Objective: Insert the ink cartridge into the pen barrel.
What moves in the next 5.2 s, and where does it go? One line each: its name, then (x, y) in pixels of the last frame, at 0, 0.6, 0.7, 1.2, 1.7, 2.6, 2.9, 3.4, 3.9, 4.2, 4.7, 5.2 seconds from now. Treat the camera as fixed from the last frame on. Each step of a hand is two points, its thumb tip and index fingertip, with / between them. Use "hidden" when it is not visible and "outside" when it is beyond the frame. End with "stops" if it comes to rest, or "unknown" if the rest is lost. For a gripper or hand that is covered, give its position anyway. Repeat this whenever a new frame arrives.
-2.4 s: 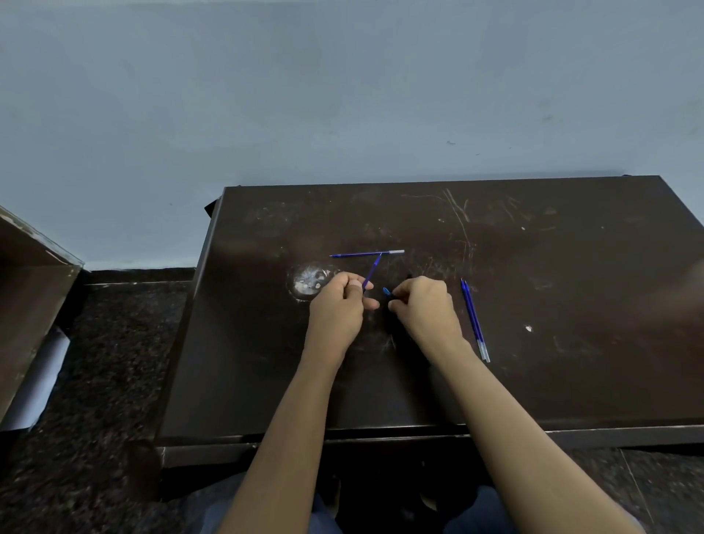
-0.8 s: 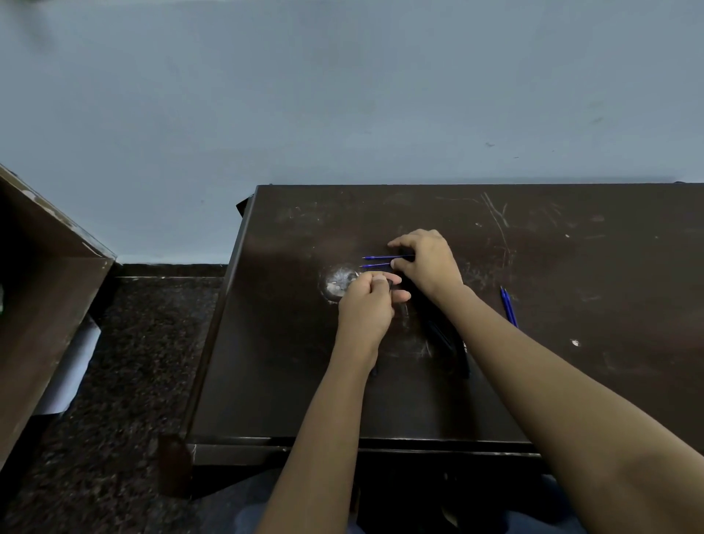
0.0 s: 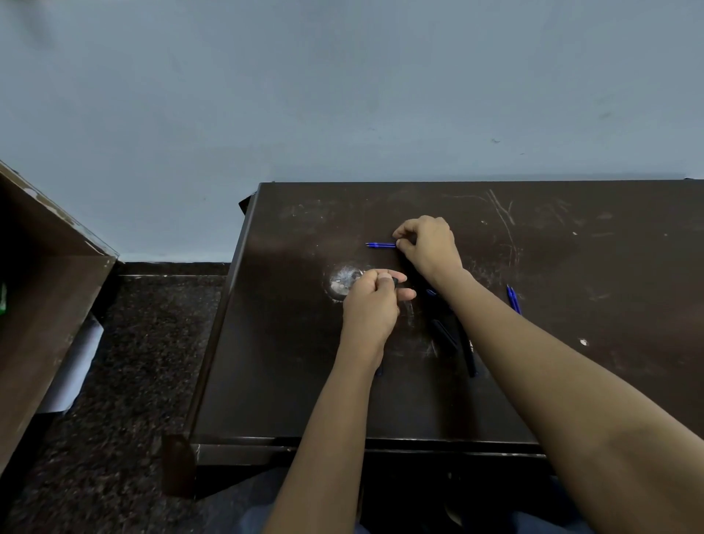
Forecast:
dark pen barrel: (386, 284) (385, 288) (392, 287) (389, 288) (413, 296) (400, 296) (400, 293) (399, 290) (403, 290) (403, 290) (407, 293) (409, 294)
blue pen tip section: (433, 294) (433, 294) (433, 294) (433, 294) (433, 294) (433, 294) (433, 294) (433, 294) (444, 298) (440, 303) (459, 255) (471, 250)
blue ink cartridge: (512, 299) (512, 299) (564, 351) (572, 351) hidden (514, 250) (528, 253) (455, 266) (459, 269) (457, 270) (475, 273) (479, 274)
left hand: (382, 275)/(404, 277) (382, 280)/(404, 280) (387, 278)/(409, 280) (385, 279)/(406, 280) (409, 278)/(436, 297) (395, 277)/(418, 296) (398, 273)/(420, 289) (395, 269)/(419, 282) (401, 272)/(421, 281) (398, 276)/(420, 278) (402, 279)/(424, 281) (405, 280)/(424, 280)
right hand: (402, 238)/(394, 236) (512, 297)/(526, 304) (512, 304)/(533, 318) (507, 312)/(536, 323) (508, 237)/(502, 249) (469, 232)/(460, 243) (476, 236)/(469, 243) (444, 291)/(437, 282) (441, 303)/(444, 292) (441, 303)/(439, 295) (450, 260)/(447, 260) (461, 250)/(457, 249)

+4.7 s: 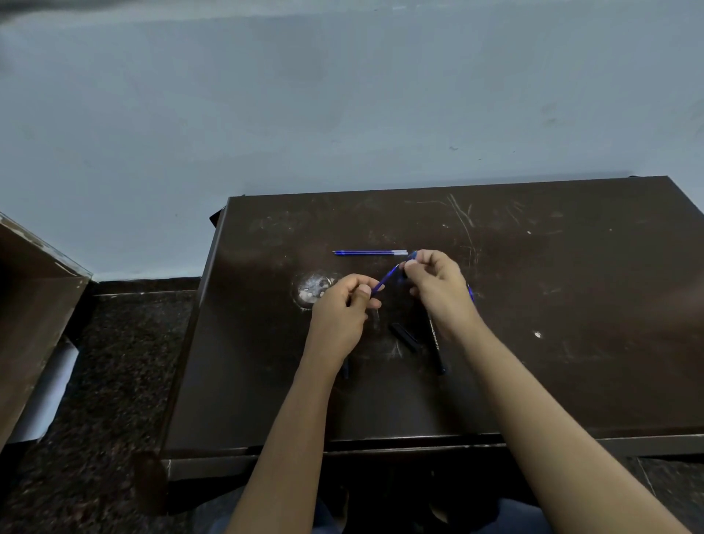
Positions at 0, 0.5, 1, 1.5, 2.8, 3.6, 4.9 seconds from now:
blue pen tip section: (409, 260) (418, 255) (408, 264) (389, 280) (394, 279) (391, 280) (387, 280)
blue ink cartridge: (385, 279) (389, 279) (387, 286) (377, 295) hidden hidden hidden
left hand: (363, 284)/(382, 285) (366, 285)/(383, 284) (367, 285)/(382, 300) (367, 283)/(384, 306) (376, 288)/(395, 312) (376, 293)/(390, 304) (374, 294)/(390, 304)
right hand: (408, 264)/(406, 264) (416, 254)/(412, 254) (407, 263)/(403, 254) (389, 279)/(382, 269) (385, 273)/(391, 279) (382, 278)/(388, 285) (381, 282)/(383, 292)

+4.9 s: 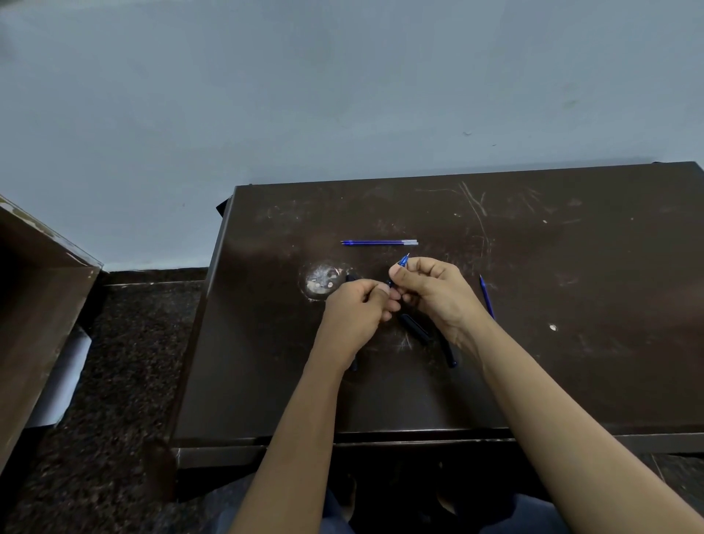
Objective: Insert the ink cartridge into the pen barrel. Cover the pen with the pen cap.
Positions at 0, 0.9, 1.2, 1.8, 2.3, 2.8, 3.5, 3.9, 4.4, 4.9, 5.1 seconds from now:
dark pen barrel: (383, 292) (381, 282) (365, 279) (376, 278) (387, 283) (383, 290) (402, 314) (421, 322) (427, 323) (433, 332) (436, 336)
blue pen tip section: (398, 269) (397, 260) (377, 257) (390, 258) (403, 267) hidden hidden hidden hidden hidden hidden
dark blue pen cap: (416, 327) (416, 327) (421, 302) (431, 247) (423, 248) (404, 265) (404, 265) (411, 282) (418, 284) hidden hidden
dark pen barrel: hidden hidden hidden hidden hidden hidden hidden hidden (355, 310) (355, 311) (391, 311)
dark blue pen cap: (351, 277) (351, 277) (351, 277) (351, 277) (351, 277) (351, 277) (351, 277) (352, 280) (354, 284) (353, 288) (409, 273)
left hand: (383, 284)/(400, 294) (384, 277)/(394, 288) (366, 274)/(377, 278) (378, 275)/(390, 276) (391, 283)/(401, 282) (391, 287)/(393, 286) (407, 311)/(406, 293) (387, 293)/(382, 280) (373, 298)/(357, 282) (362, 335)/(340, 310) (385, 321)/(388, 307)
right hand: (390, 271)/(393, 281) (392, 268)/(389, 264) (394, 336)/(402, 309) (439, 246)/(438, 242) (430, 247)/(435, 232) (399, 265)/(411, 252) (391, 288)/(406, 286) (410, 300)/(418, 293) (427, 299)/(430, 297) (397, 294)/(404, 287) (393, 277)/(403, 279)

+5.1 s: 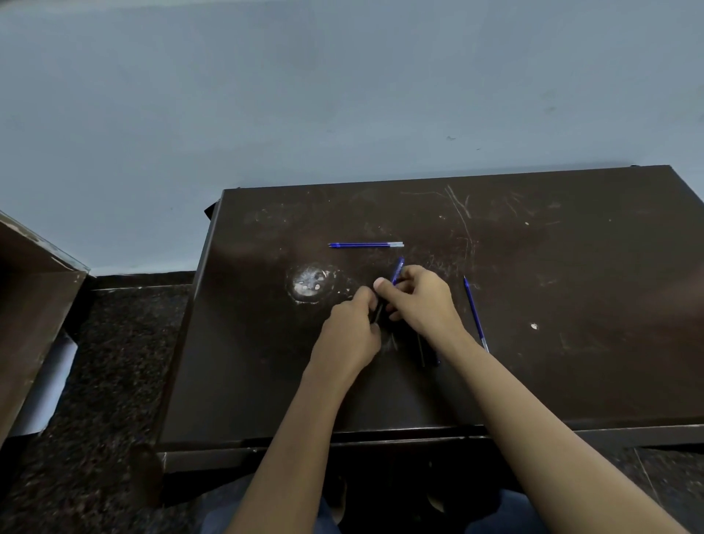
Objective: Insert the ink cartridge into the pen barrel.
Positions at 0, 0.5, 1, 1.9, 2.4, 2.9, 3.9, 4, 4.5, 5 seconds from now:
dark pen barrel: (377, 313) (381, 292) (381, 292) (357, 288) (378, 292) (373, 320) (377, 304) (378, 300) stops
dark blue pen cap: (394, 275) (400, 265) (401, 265) (382, 307) (396, 318) stops
blue pen tip section: hidden hidden hidden (366, 270) (392, 273) (395, 266) stops
left hand: (372, 323)/(374, 309) (382, 279)/(385, 294) (385, 277)/(390, 292) (355, 283)/(363, 286) (379, 285)/(393, 304) (388, 274)/(393, 292) (375, 274)/(392, 294) (387, 274)/(388, 289) (391, 282)/(389, 292) (391, 282)/(392, 287)
right hand: (380, 279)/(390, 281) (383, 267)/(378, 275) (385, 270)/(378, 275) (377, 312)/(389, 301) (385, 269)/(378, 277) (395, 257)/(385, 261) (386, 267)/(380, 261) (389, 271)/(381, 260) (389, 274)/(385, 266) (392, 275)/(387, 259)

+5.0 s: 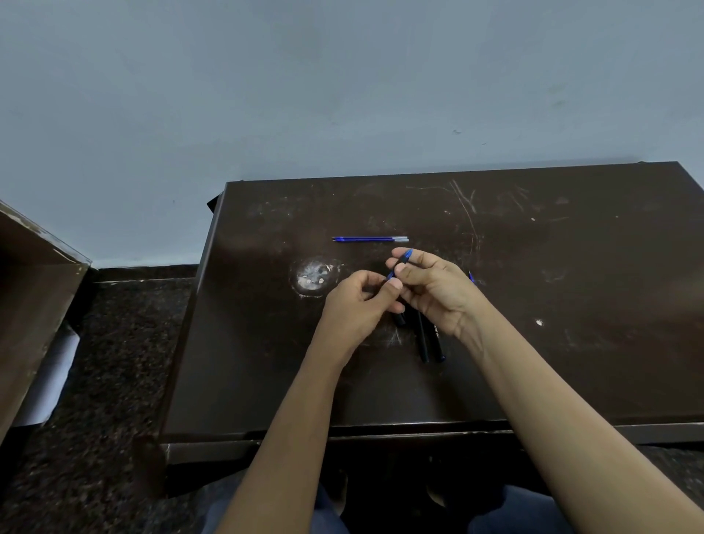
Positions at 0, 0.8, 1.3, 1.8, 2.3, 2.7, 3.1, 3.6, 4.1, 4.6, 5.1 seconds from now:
blue ink cartridge: (455, 280) (455, 280) (455, 280) (455, 280) (455, 280) (455, 280) (455, 280) (455, 280) (474, 314) (427, 251) (406, 240)
dark pen barrel: (380, 291) (368, 292) (364, 287) (356, 287) (354, 285) (352, 286) (352, 287) (347, 289) (353, 287) (369, 288) (371, 285)
blue pen tip section: (400, 263) (394, 295) (397, 298) stops
blue ink cartridge: hidden (384, 273) (378, 264) (446, 243) (370, 252) (366, 245) (364, 242) (370, 242) stops
left hand: (395, 276)/(396, 282) (373, 282)/(382, 285) (369, 277)/(383, 288) (364, 281)/(381, 286) (361, 278)/(376, 280) (360, 277)/(374, 280) (361, 279)/(376, 282) (356, 281)/(371, 284) (355, 277)/(374, 283) (367, 275)/(391, 290) (372, 272)/(393, 289)
right hand: (396, 270)/(391, 254) (391, 296)/(403, 289) (372, 278)/(370, 279) (443, 240)/(434, 229) (377, 249)/(368, 247) (369, 242)/(369, 225) (371, 235)/(365, 230) (383, 223)/(379, 219) (476, 313)/(494, 303) (441, 252)/(439, 249) (417, 243)/(412, 241)

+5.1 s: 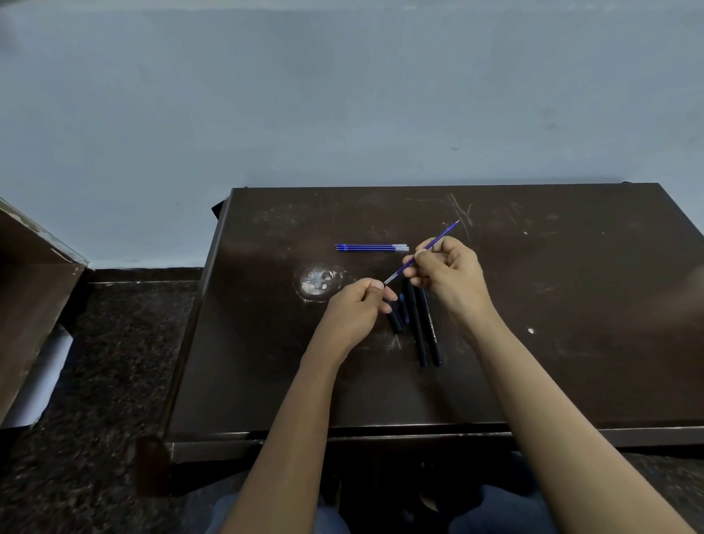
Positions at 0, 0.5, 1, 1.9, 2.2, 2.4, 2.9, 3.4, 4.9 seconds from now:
blue ink cartridge: (421, 252) (383, 257) (378, 263) (404, 275) (405, 276) (406, 274) (393, 285) hidden hidden
dark pen barrel: (376, 292) (365, 278) (364, 284) (379, 292) stops
blue pen tip section: (404, 308) (400, 304) (396, 300) (419, 254) (421, 253) (428, 251) (399, 269) stops
left hand: (378, 280)/(397, 297) (364, 267)/(389, 279) (365, 272)/(386, 284) (380, 281)/(398, 289) (379, 281)/(396, 289) (378, 280)/(396, 289) (378, 284)/(392, 293) (380, 279)/(387, 285) (373, 284)/(384, 291)
right hand: (420, 254)/(416, 251) (411, 303)/(405, 297) (401, 300)/(405, 295) (415, 253)/(413, 248) (419, 252)/(416, 247) (424, 250)/(424, 245) (399, 269)/(393, 262) (396, 267)/(392, 265) (392, 270)/(389, 269)

